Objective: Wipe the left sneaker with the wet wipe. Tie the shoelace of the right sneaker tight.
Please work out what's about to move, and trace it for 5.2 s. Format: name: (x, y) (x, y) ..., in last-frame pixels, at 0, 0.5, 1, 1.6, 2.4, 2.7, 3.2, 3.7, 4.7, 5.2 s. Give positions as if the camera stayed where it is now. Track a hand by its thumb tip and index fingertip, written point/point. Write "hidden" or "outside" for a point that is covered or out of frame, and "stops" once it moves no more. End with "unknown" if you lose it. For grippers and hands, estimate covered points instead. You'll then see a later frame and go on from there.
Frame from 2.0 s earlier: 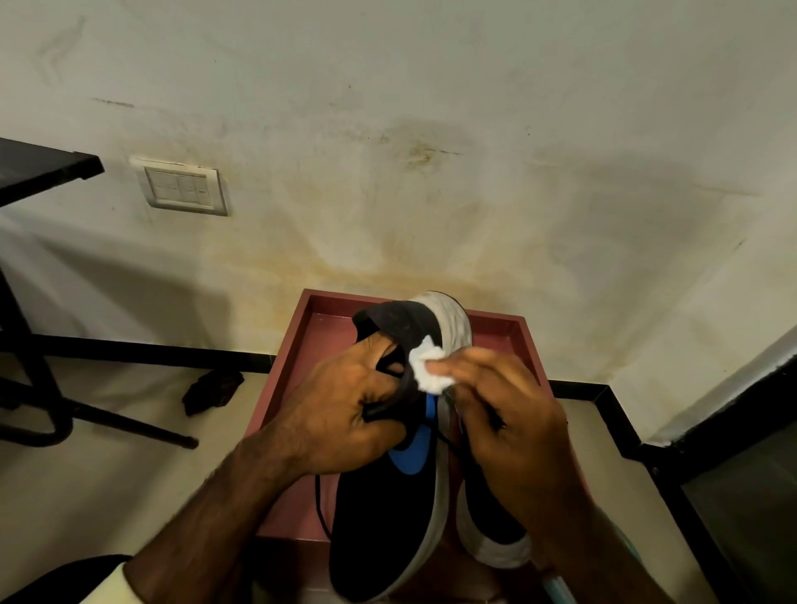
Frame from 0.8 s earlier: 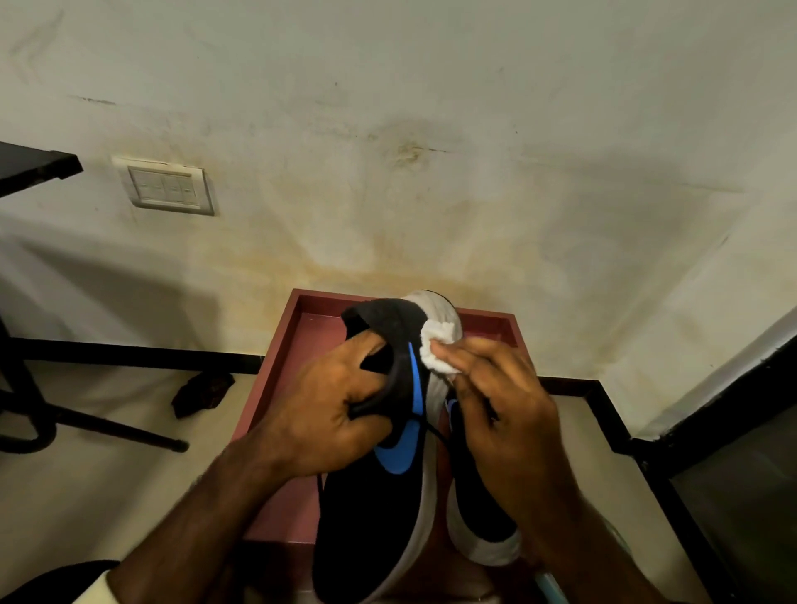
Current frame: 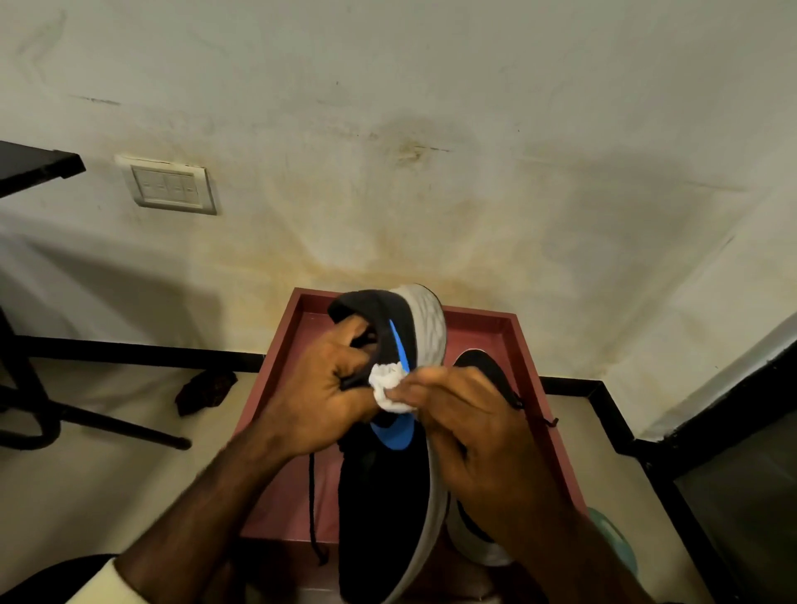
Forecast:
black sneaker with blue logo: (391, 442) (405, 449) (358, 350) (372, 412) (398, 455) (398, 460) (398, 459) (374, 442) (384, 442) (384, 442)
black sneaker with blue logo: (481, 458) (481, 458) (481, 458) (481, 458) (471, 447) (466, 440) stops
crumpled white wet wipe: (390, 386) (404, 389) (556, 366) (540, 468) (510, 444) (525, 451) (512, 466) (524, 481) stops
black shoelace: hidden hidden (489, 405) (489, 405) (471, 397) (469, 394) (469, 394) (475, 396) (478, 388) (479, 386)
black shoelace: (314, 498) (362, 451) (360, 342) (392, 390) (414, 404) (411, 405) (411, 401) (414, 399) (440, 427) (440, 427)
left hand: (388, 394)/(384, 404) (380, 392)/(362, 389) (329, 326)/(336, 327) (361, 381)/(375, 386) (441, 448)/(438, 463) (408, 395)/(401, 426) (397, 433)/(412, 388) (393, 404)/(412, 368) (417, 367)/(415, 351) (387, 341)/(383, 326)
right hand: (421, 409)/(396, 383) (428, 410)/(401, 390) (555, 365)/(555, 357) (530, 450)/(538, 465) (484, 447)/(491, 436) (509, 434)/(526, 452) (515, 474)/(520, 462) (510, 384)/(530, 388) (528, 394)/(524, 381) (537, 380)/(532, 368)

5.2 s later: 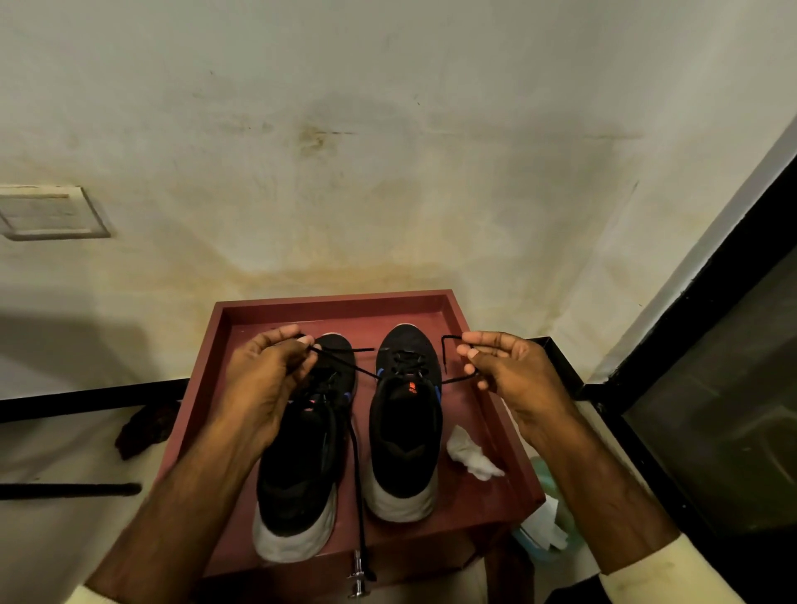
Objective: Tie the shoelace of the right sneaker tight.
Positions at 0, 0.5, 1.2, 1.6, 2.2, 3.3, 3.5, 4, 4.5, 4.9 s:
left hand: (310, 343)/(303, 329) (382, 335)/(371, 302) (420, 350)/(408, 344) (416, 345)/(406, 356) (405, 337)/(382, 357) (368, 350)/(359, 361) (372, 335)/(367, 327) (391, 351)/(390, 339) (399, 359)/(393, 352) (406, 359)/(395, 363)
right hand: (467, 354)/(461, 342) (421, 348)/(423, 339) (416, 355)/(416, 343) (416, 355)/(405, 342) (423, 360)/(408, 343) (437, 375)/(451, 398) (432, 351)/(435, 346) (416, 342)/(410, 330) (408, 363)/(407, 347) (400, 376)/(401, 348)

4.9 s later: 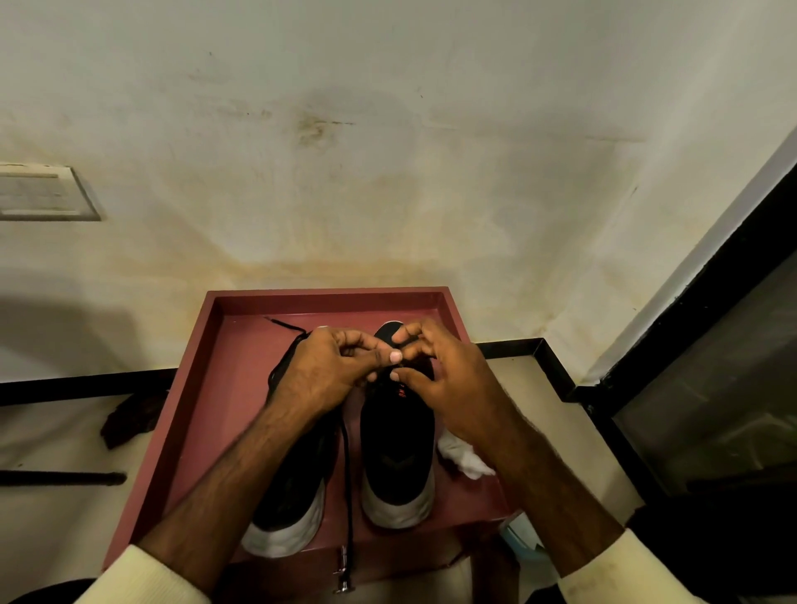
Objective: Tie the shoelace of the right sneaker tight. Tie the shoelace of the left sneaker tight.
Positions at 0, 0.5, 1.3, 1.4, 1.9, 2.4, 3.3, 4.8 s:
black shoelace: (394, 367) (397, 371) (400, 373) (400, 378) (403, 375) (396, 373) (311, 383) (311, 383)
black shoelace: (342, 423) (342, 423) (342, 423) (342, 423) (342, 423) (308, 383) (271, 387) (268, 371)
left hand: (401, 354)/(389, 358) (404, 353)/(392, 367) (366, 352)/(342, 369) (367, 361)/(344, 378) (322, 324)/(318, 345) (294, 377)/(281, 386) (261, 392)/(237, 404) (298, 361)/(296, 347)
right hand: (395, 371)/(397, 343) (404, 367)/(399, 379) (445, 367)/(457, 380) (448, 377)/(460, 390) (456, 359)/(462, 357) (414, 419)/(426, 387) (390, 301)/(405, 324) (304, 367)/(301, 358)

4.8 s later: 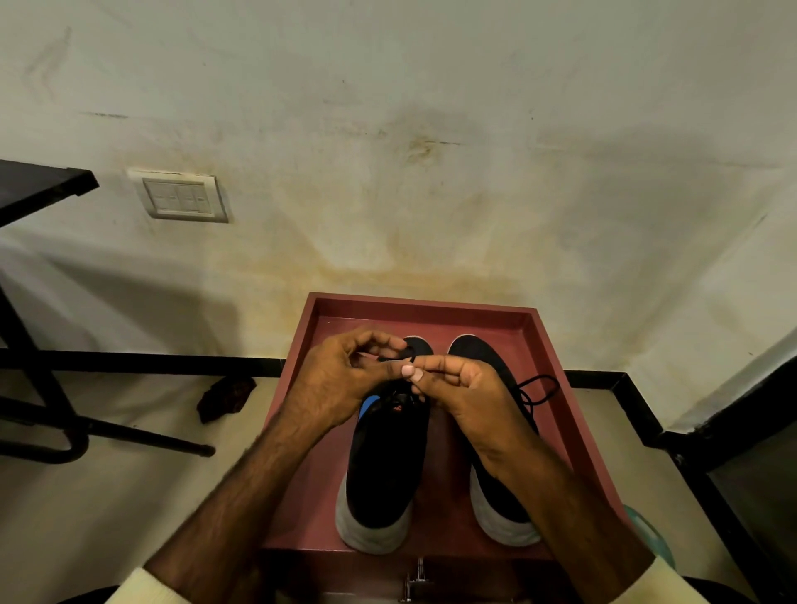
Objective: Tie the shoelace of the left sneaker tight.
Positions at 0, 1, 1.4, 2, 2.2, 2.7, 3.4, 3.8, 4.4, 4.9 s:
black shoelace: (406, 376) (405, 386) (403, 393) (402, 394) (404, 387) (401, 382) (405, 380) (407, 373) (401, 376) (399, 374)
left hand: (411, 369)/(406, 355) (397, 357)/(379, 374) (344, 378)/(322, 383) (373, 386)/(362, 405) (376, 372)/(371, 371) (384, 359)/(398, 347) (386, 351)/(406, 339) (400, 361)/(406, 346) (403, 365)/(401, 355) (402, 364)/(393, 353)
right hand: (412, 375)/(408, 366) (438, 370)/(426, 361) (486, 379)/(471, 382) (426, 388)/(433, 403) (434, 370)/(430, 371) (429, 359)/(412, 345) (434, 358)/(412, 346) (428, 360)/(415, 340) (402, 378)/(408, 359) (404, 376)/(408, 372)

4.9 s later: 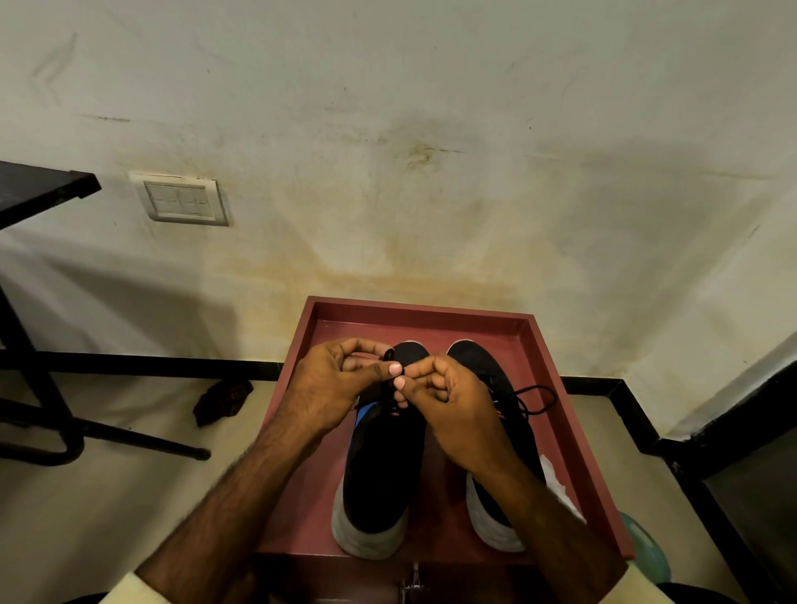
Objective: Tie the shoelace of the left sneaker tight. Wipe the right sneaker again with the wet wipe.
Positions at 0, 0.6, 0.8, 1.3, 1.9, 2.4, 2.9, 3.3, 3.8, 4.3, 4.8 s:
black sneaker with blue logo: (382, 448) (382, 448) (382, 448) (382, 448) (382, 448) (382, 448) (382, 448) (390, 447) (410, 441) (417, 429) (417, 429)
black sneaker with blue logo: (498, 443) (498, 443) (498, 443) (498, 443) (498, 443) (498, 443) (498, 443) (495, 444) (477, 443) stops
crumpled white wet wipe: (558, 488) (558, 488) (558, 488) (558, 488) (558, 488) (558, 488) (558, 488) (558, 488) (558, 488) (558, 488) (570, 470)
black shoelace: (514, 399) (514, 399) (514, 399) (514, 399) (514, 399) (514, 399) (514, 399) (499, 398) (475, 390) (476, 391) (488, 374)
black shoelace: (396, 379) (398, 383) (398, 383) (395, 391) (395, 392) (404, 407) (405, 401) (405, 400) (419, 386) stops
left hand: (399, 368)/(391, 357) (401, 385)/(398, 372) (405, 384)/(400, 371) (410, 379)/(393, 388) (405, 371)/(388, 399) (358, 394)/(336, 416) (362, 368)/(353, 400) (383, 383)/(389, 405) (394, 386)/(395, 413) (369, 365)/(354, 363) (485, 435)/(521, 378)
right hand: (401, 380)/(405, 377) (401, 382)/(404, 363) (400, 380)/(411, 356) (404, 387)/(399, 378) (403, 388)/(405, 384) (451, 418)/(461, 432) (533, 367)/(530, 375) (513, 392)/(505, 411) (497, 398)/(495, 439) (563, 440)/(571, 450) (539, 456)/(542, 455)

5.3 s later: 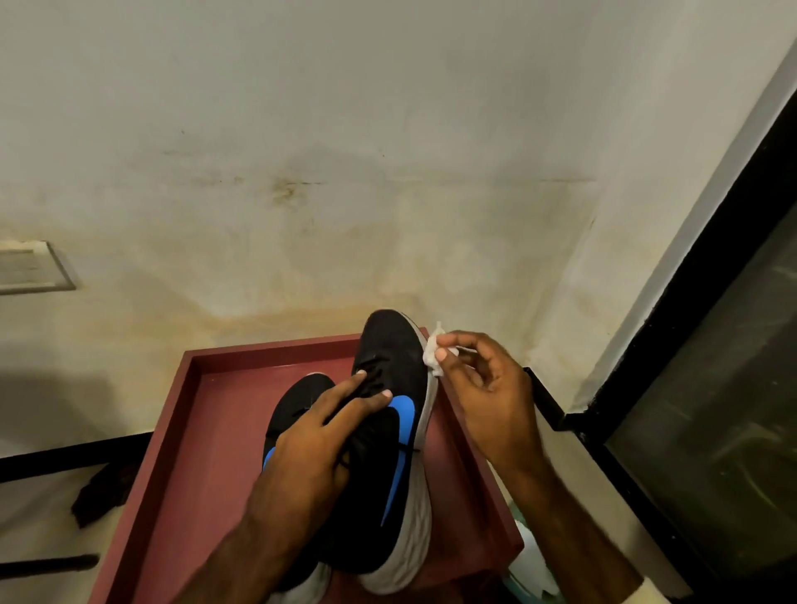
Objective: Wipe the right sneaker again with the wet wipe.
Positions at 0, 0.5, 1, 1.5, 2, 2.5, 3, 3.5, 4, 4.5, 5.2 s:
black sneaker with blue logo: (384, 448) (370, 443) (374, 456) (400, 485) (379, 471) (385, 477) (382, 476) (383, 468) (371, 471) (378, 464) (390, 459)
crumpled white wet wipe: (435, 351) (377, 376) (408, 360) (451, 345) (416, 382) (466, 334) (450, 340) (414, 368) (396, 417) (418, 357) (485, 340)
black shoelace: (374, 380) (365, 371) (376, 384) (401, 402) (384, 389) (388, 392) (385, 391) (383, 388) (372, 389) (383, 387) (387, 380)
left hand: (340, 452)/(385, 389) (336, 458)/(377, 394) (338, 484)/(392, 426) (366, 512)/(414, 454) (347, 489)/(394, 434) (350, 507)/(398, 444) (336, 513)/(393, 450) (334, 493)/(394, 439) (323, 491)/(383, 437) (348, 492)/(397, 434) (347, 471)/(394, 417)
right hand: (445, 352)/(444, 332) (415, 381)/(394, 361) (434, 361)/(413, 347) (466, 345)/(453, 332) (435, 392)/(426, 379) (483, 334)/(484, 321) (472, 337)/(470, 325) (433, 365)/(428, 350) (425, 403)/(414, 392) (446, 356)/(436, 344) (501, 338)/(500, 321)

